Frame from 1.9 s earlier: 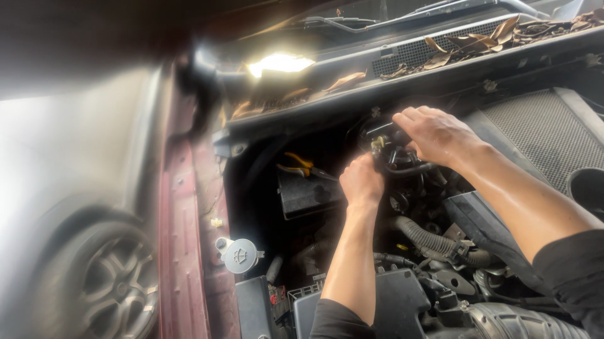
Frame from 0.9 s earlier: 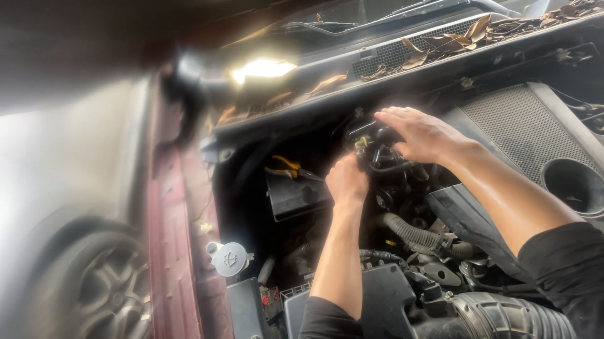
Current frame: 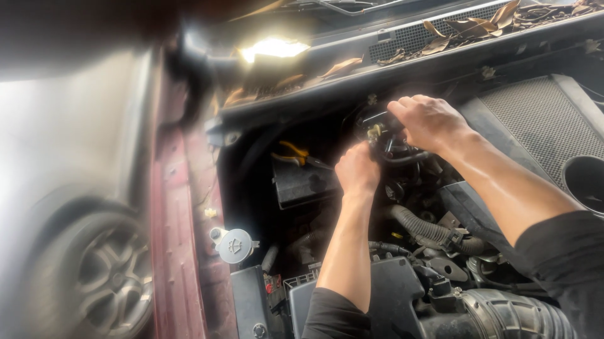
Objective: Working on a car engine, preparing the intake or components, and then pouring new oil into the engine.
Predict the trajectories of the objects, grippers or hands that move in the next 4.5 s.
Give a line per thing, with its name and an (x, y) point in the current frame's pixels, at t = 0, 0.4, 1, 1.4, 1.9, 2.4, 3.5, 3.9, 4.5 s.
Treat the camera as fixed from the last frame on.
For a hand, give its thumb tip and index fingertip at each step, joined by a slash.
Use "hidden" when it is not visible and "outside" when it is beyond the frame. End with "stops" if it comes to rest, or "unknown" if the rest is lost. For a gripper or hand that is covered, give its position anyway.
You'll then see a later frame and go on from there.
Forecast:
black fuel primer pump: (396, 128) (397, 131) (399, 130) (398, 130) (398, 130) (399, 132) (399, 134) (405, 135) (408, 137)
left hand: (371, 152)/(372, 154) (371, 153)/(371, 154) (370, 151)/(370, 156) (367, 154)/(370, 154) (370, 153)/(370, 155) (372, 152)/(373, 152) (369, 154)/(371, 153) (390, 151)/(384, 151) (388, 154)/(390, 150)
right hand: (405, 135)/(397, 115) (407, 124)/(394, 107) (416, 137)/(399, 103) (415, 137)/(397, 103) (412, 139)/(395, 104) (401, 142)/(399, 112) (409, 144)/(392, 103) (413, 143)/(401, 106) (407, 124)/(407, 113)

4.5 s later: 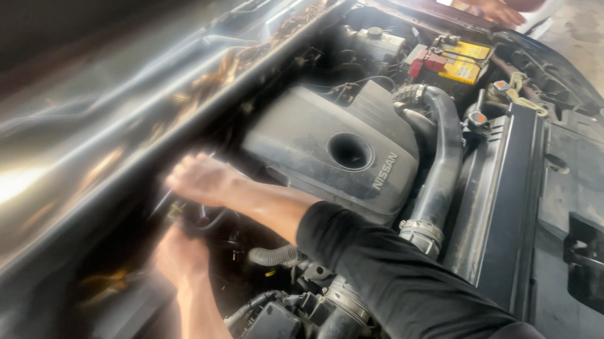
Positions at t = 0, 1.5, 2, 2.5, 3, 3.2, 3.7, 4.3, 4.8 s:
black fuel primer pump: (198, 200) (184, 203) (184, 202) (180, 205) (179, 204) (179, 204) (184, 202) (181, 202) (196, 197)
left hand: (191, 225)/(191, 219) (181, 230)/(177, 234) (176, 237)/(173, 233) (173, 234)/(174, 234) (172, 235)/(173, 232) (171, 236)/(172, 232) (170, 238)/(171, 233) (174, 230)/(174, 230) (186, 227)/(186, 229)
right hand: (189, 190)/(182, 181) (196, 208)/(160, 189) (187, 199)/(167, 189) (190, 209)/(169, 194) (191, 213)/(164, 192) (191, 214)/(162, 192) (186, 199)/(166, 188) (193, 208)/(166, 189) (207, 204)/(180, 187)

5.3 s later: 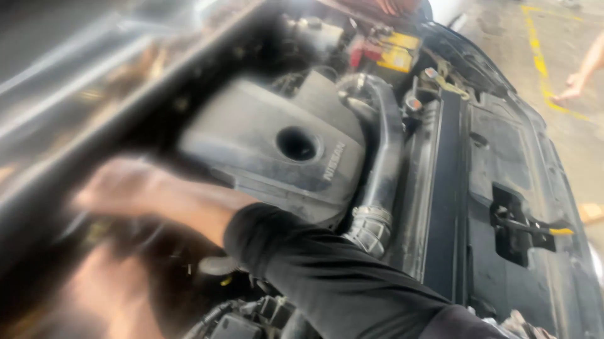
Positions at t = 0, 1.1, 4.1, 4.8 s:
black fuel primer pump: hidden (99, 224) hidden (70, 230)
left hand: (126, 240)/(125, 240) (100, 249)/(100, 252) (100, 246)/(95, 240) (86, 251)/(88, 252)
right hand: (106, 201)/(107, 197) (122, 218)/(61, 202) unknown

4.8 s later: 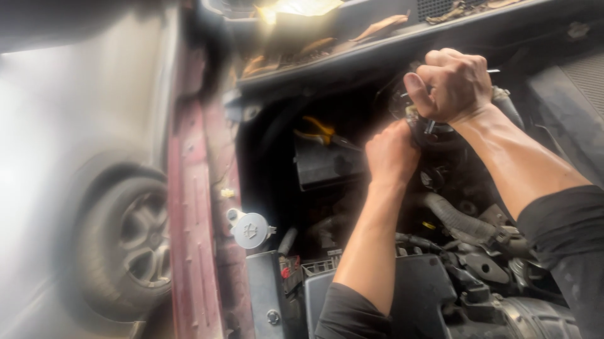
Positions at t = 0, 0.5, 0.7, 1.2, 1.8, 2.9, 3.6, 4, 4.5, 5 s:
black fuel primer pump: (440, 109) (450, 104) (450, 104) (454, 109) (448, 104) (442, 109) (446, 107) (446, 110) (447, 105) (447, 105)
right hand: (407, 75)/(432, 92) (425, 47)/(434, 65) (459, 71)/(453, 44) (469, 118)/(461, 73) (458, 100)/(450, 83) (446, 123)/(438, 81) (452, 122)/(440, 76) (449, 126)/(439, 80) (457, 100)/(449, 85) (477, 104)/(438, 75)

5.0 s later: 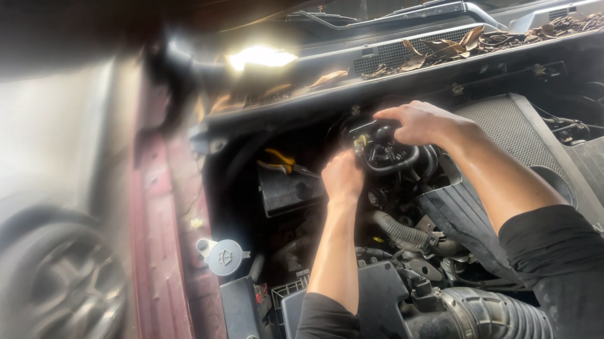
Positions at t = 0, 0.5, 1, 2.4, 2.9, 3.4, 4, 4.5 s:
right hand: (406, 136)/(375, 115) (400, 143)/(377, 116) (398, 147)/(382, 119) (387, 157)/(378, 127) (387, 141)/(380, 126) (390, 151)/(381, 131) (387, 150)/(382, 131) (388, 156)/(383, 133)

